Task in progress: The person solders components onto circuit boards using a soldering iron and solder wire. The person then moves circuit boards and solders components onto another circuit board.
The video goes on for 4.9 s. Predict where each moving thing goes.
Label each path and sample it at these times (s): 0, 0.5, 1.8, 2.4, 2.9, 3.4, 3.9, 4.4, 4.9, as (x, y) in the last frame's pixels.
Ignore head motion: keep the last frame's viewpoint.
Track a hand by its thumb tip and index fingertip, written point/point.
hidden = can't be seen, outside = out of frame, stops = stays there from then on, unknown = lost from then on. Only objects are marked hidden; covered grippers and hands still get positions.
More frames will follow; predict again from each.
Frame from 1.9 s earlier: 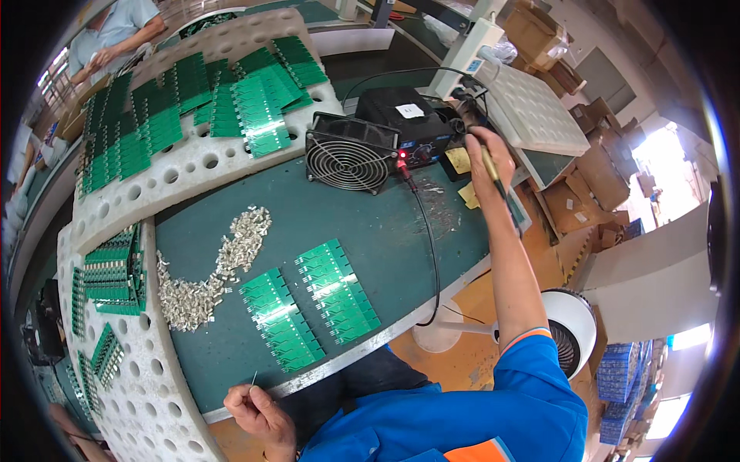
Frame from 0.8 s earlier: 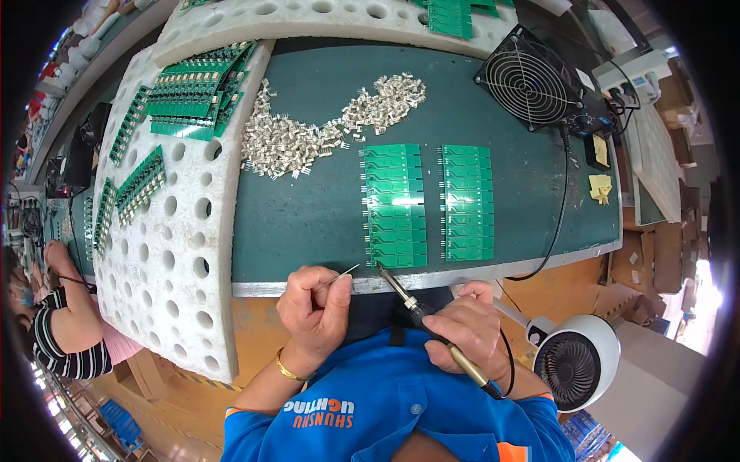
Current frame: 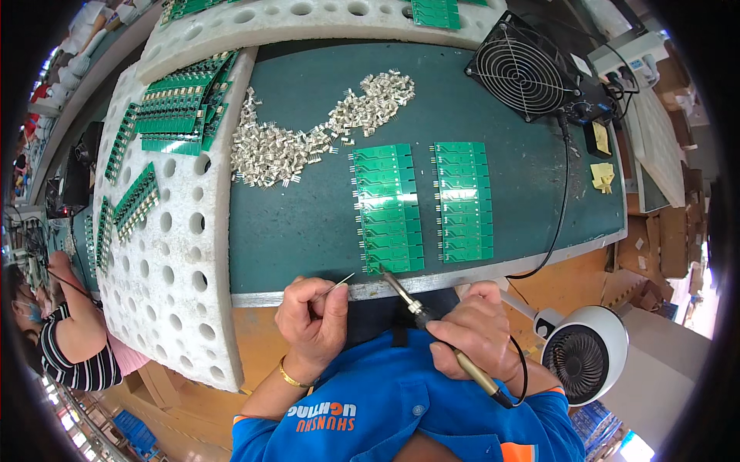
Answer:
soldering iron: (434, 328) (430, 331) (428, 333) (636, 188) (650, 184) (438, 331) (428, 333) (422, 335) (442, 297)
solder wire: (342, 282) (343, 283) (343, 283) (326, 277) (336, 281) (347, 285) (347, 285) (348, 284) (336, 274)
left hand: (342, 285)/(328, 288) (344, 286)/(328, 290) (343, 285)/(329, 290) (324, 280)/(316, 288) (330, 283)/(322, 288) (343, 286)/(333, 291) (348, 286)/(335, 291) (347, 286)/(334, 290) (338, 279)/(324, 279)
right hand: (426, 341)/(429, 328) (422, 345)/(425, 332) (420, 345)/(422, 334) (631, 182)/(638, 175) (647, 174)/(647, 158) (425, 351)/(428, 331) (414, 351)/(418, 331) (409, 353)/(413, 336) (413, 327)/(417, 308)

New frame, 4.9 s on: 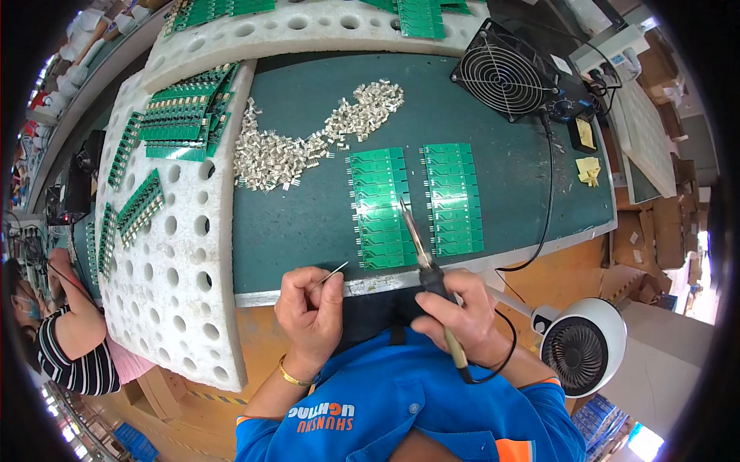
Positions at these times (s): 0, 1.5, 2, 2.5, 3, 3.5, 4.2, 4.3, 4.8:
soldering iron: (436, 289) (420, 301) (448, 337) (434, 336) (433, 335) (447, 330) (435, 331) (436, 330) (461, 317)
solder wire: (334, 271) (354, 236) (310, 215) (304, 216) stops
green circuit board panel: (383, 208) (373, 246) (333, 216) (326, 217) stops
left hand: (336, 276)/(323, 277) (374, 236)/(382, 237) (339, 221)/(338, 201) (332, 223)/(331, 201) (330, 224)/(328, 203) stops
right hand: (410, 319)/(412, 300) (409, 311)/(402, 319) (446, 369)/(439, 349) (440, 364)/(428, 344) (441, 360)/(426, 343) (452, 354)/(441, 336) (439, 349)/(428, 339) (440, 348)/(429, 338) (481, 340)/(453, 320)

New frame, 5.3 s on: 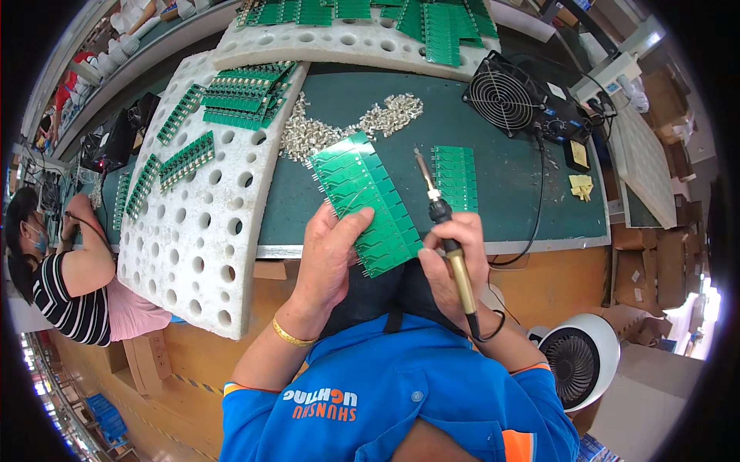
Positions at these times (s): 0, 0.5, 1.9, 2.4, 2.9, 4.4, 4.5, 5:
soldering iron: (445, 229) (440, 230) (441, 204) (461, 192) (494, 172) (524, 186) (525, 191) (531, 206)
solder wire: (348, 207) (361, 217) hidden hidden (360, 99) hidden hidden (144, 18)
green circuit board panel: (367, 204) (370, 212) (379, 188) (399, 165) (397, 59) outside outside hidden
left hand: (366, 211)/(371, 194) (371, 217)/(376, 204) (355, 184)/(373, 201) (400, 232)/(399, 214) (391, 93)/(390, 104) outside outside outside/(173, 3)
right hand: (418, 251)/(434, 229) (413, 240)/(428, 222) (422, 216)/(432, 203) (439, 200)/(451, 188) (468, 177)/(487, 168) (501, 191)/(517, 180) (503, 196)/(518, 184) (512, 234)/(526, 213)

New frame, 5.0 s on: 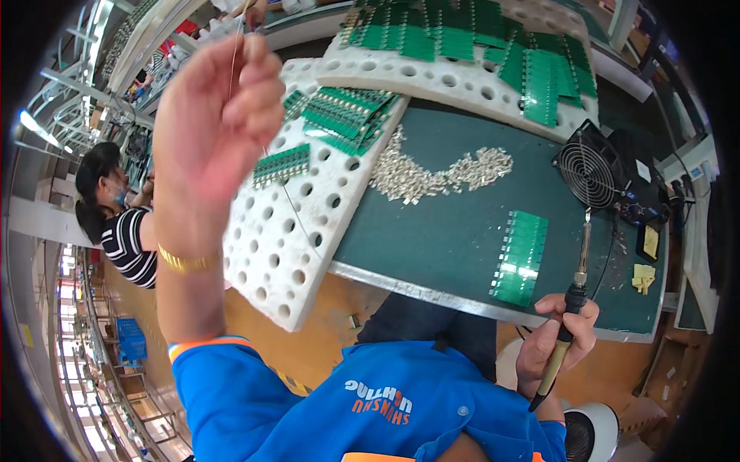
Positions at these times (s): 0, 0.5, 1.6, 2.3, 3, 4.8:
soldering iron: (573, 307) (523, 332) (473, 317) (487, 298) (491, 293) (505, 313)
solder wire: (236, 64) (492, 336) (228, 301) hidden hidden (202, 232)
green circuit board panel: (235, 176) (235, 176) (235, 176) (241, 174) (241, 174) (234, 161)
left hand: (246, 34)/(264, 53) (484, 321)/(478, 342) (192, 262)/(205, 265) (218, 191)/(218, 199) (223, 191)/(214, 199) (199, 183)/(196, 183)
right hand: (547, 328)/(567, 312) (488, 347)/(510, 337) (442, 324)/(460, 323) (457, 309)/(474, 303) (463, 307)/(480, 299) (477, 325)/(493, 319)

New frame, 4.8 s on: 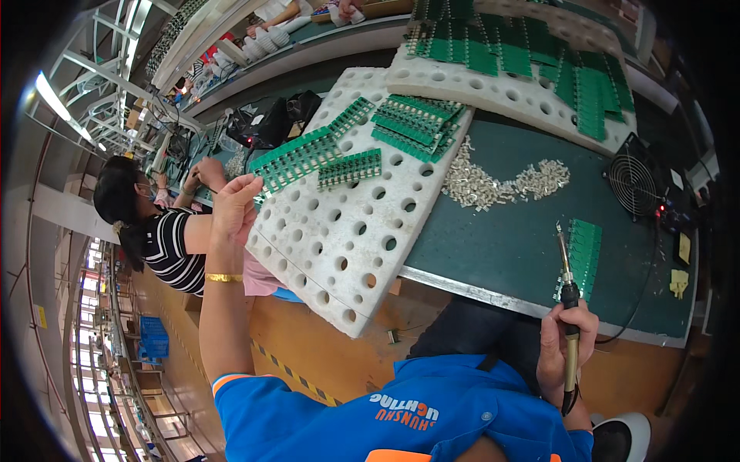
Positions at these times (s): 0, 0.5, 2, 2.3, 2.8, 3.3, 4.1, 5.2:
soldering iron: (571, 307) (591, 336) (607, 335) (605, 334) (606, 332) (606, 332) (575, 331) (583, 263)
solder wire: (257, 231) (369, 250) hidden hidden hidden hidden (522, 343) (499, 235)
green circuit board panel: (295, 161) (445, 193) (535, 248) stops
left hand: (257, 179)/(253, 179) (400, 202)/(394, 194) (507, 291)/(522, 283) (506, 299)/(522, 291) (507, 303)/(522, 293) (504, 300)/(522, 293) (519, 344)/(519, 340) (482, 245)/(480, 250)
right hand: (545, 321)/(561, 313) (563, 341)/(582, 337) (580, 338)/(600, 336) (578, 338)/(597, 335) (580, 337)/(599, 333) (580, 337)/(599, 333) (543, 346)/(567, 332) (573, 275)/(578, 252)

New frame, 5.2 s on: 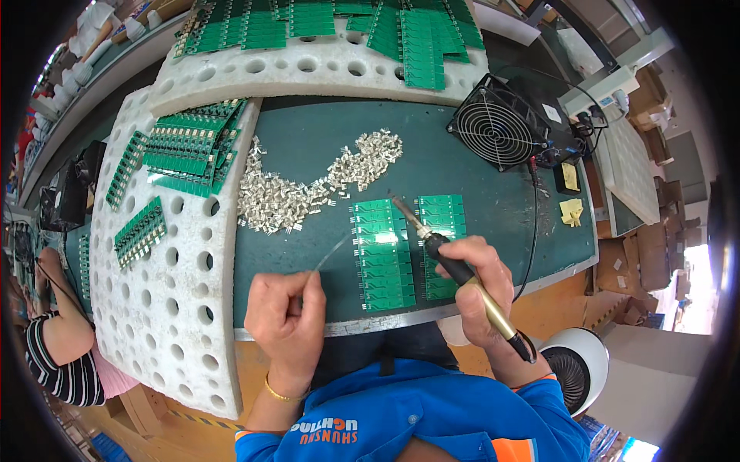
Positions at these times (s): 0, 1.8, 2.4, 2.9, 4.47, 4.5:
soldering iron: (456, 268) (417, 255) (415, 255) (410, 261) (413, 272) (414, 272)
solder wire: (327, 256) (332, 233) stops
left hand: (312, 277)/(310, 287) (320, 251)/(317, 249) stops
right hand: (446, 291)/(443, 253) (402, 256)/(403, 248) (403, 260)/(402, 250) (399, 267)/(400, 255) (400, 276)/(404, 267) (400, 276)/(405, 267)

